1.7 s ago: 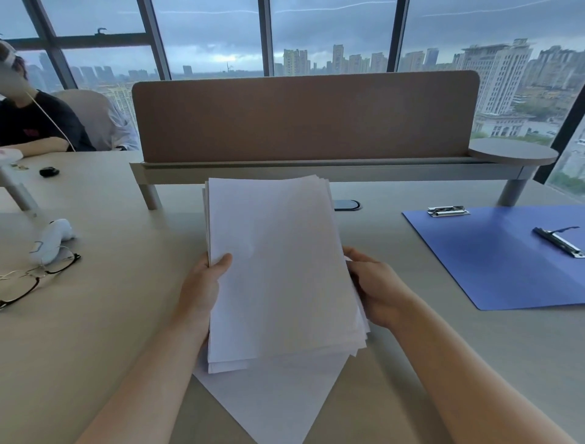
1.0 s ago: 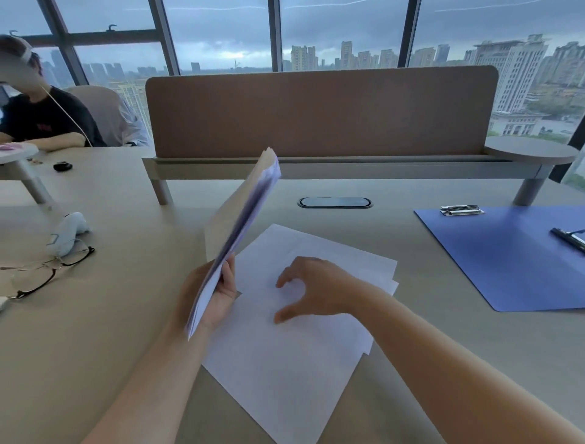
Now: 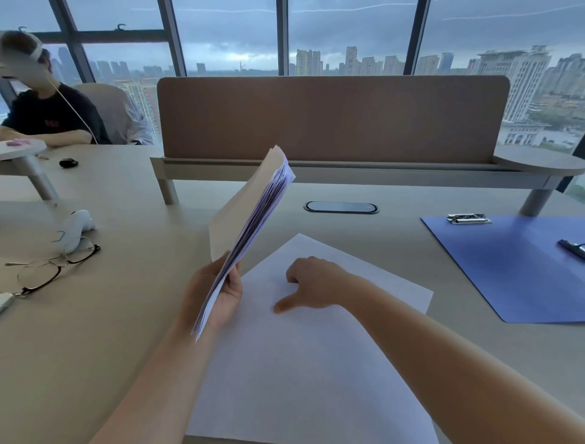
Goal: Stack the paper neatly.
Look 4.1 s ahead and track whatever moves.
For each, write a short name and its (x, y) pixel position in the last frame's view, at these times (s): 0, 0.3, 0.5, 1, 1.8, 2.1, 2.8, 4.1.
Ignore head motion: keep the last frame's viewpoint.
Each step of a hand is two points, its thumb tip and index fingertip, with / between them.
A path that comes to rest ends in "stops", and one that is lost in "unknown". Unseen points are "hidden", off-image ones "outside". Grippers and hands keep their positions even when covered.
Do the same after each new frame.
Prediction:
stack of white paper: (256, 228) (258, 227) (277, 237) (303, 267) (347, 265) (364, 231) (372, 246) (380, 249)
pair of loose white sheets: (311, 334) (329, 310) (338, 308) (330, 353) hidden hidden hidden hidden
right hand: (274, 309)/(302, 291) (332, 252)/(344, 250) (336, 254)/(349, 251) (361, 257)/(352, 256) (399, 248)/(389, 239) (430, 228)/(410, 217) (454, 217)/(426, 195) (476, 133)/(472, 123)

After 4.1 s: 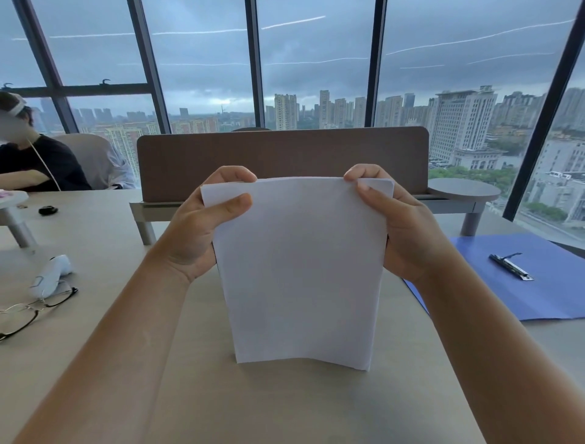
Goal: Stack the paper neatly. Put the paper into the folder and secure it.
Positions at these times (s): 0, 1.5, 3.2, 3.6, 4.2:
stack of white paper: (300, 270) (296, 261) (311, 304) (301, 299) (303, 289)
blue folder with metal clips: (505, 275) (505, 275) hidden (394, 309) (319, 335)
left hand: (255, 198)/(252, 179) (271, 277)/(272, 270) (279, 304)/(285, 306) (272, 301)/(280, 301) (275, 291)/(280, 293)
right hand: (357, 185)/(350, 180) (330, 294)/(323, 294) unknown

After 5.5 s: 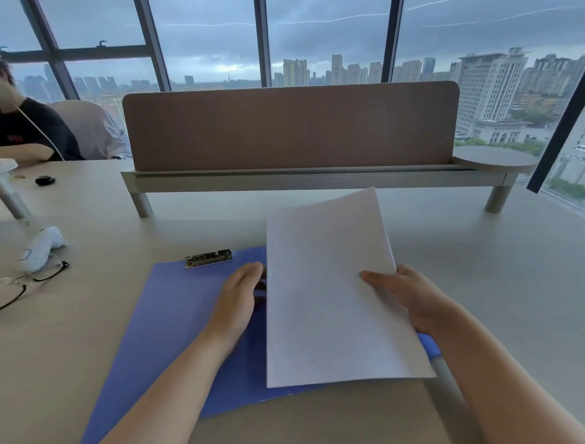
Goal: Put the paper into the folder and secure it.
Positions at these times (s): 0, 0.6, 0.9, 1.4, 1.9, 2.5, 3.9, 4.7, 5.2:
stack of white paper: (336, 298) (368, 309) (378, 309) (377, 311) (371, 313) (369, 314) (364, 309) stops
blue folder with metal clips: (247, 330) (247, 330) (283, 319) stops
left hand: (262, 268)/(279, 273) (295, 281)/(293, 278) (287, 266)/(289, 274) (292, 268)/(294, 275) (292, 271)/(292, 272) (290, 298)/(292, 276) (273, 312)/(291, 303) (278, 312)/(293, 314) (273, 307)/(287, 295)
right hand: (363, 278)/(357, 280) (388, 288)/(384, 289) (400, 287)/(393, 288) (397, 288)/(391, 289) (389, 288)/(386, 289) (390, 279)/(402, 274) (299, 326)/(296, 291) (297, 329)/(297, 288) (299, 326)/(299, 287)

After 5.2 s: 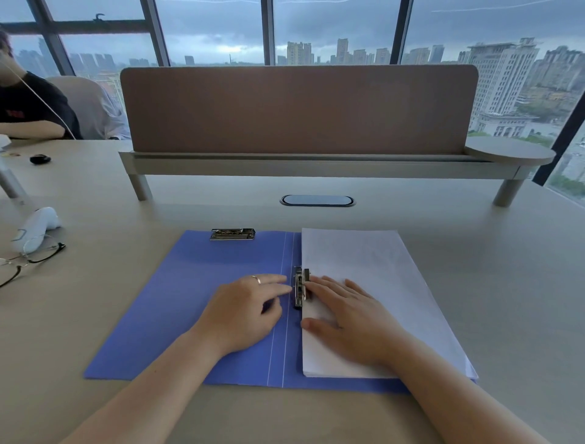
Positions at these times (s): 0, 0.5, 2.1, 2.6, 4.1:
blue folder with metal clips: (284, 307) (284, 307) (379, 302) (372, 312) (584, 253)
left hand: (276, 296)/(291, 284) (193, 270)/(176, 255) (328, 301)/(322, 273) (330, 299)/(325, 272) (525, 239)/(519, 234)
right hand: (303, 316)/(303, 276) (306, 317)/(303, 277) (436, 298)/(437, 302) (336, 292)/(344, 268) (527, 230)/(523, 233)

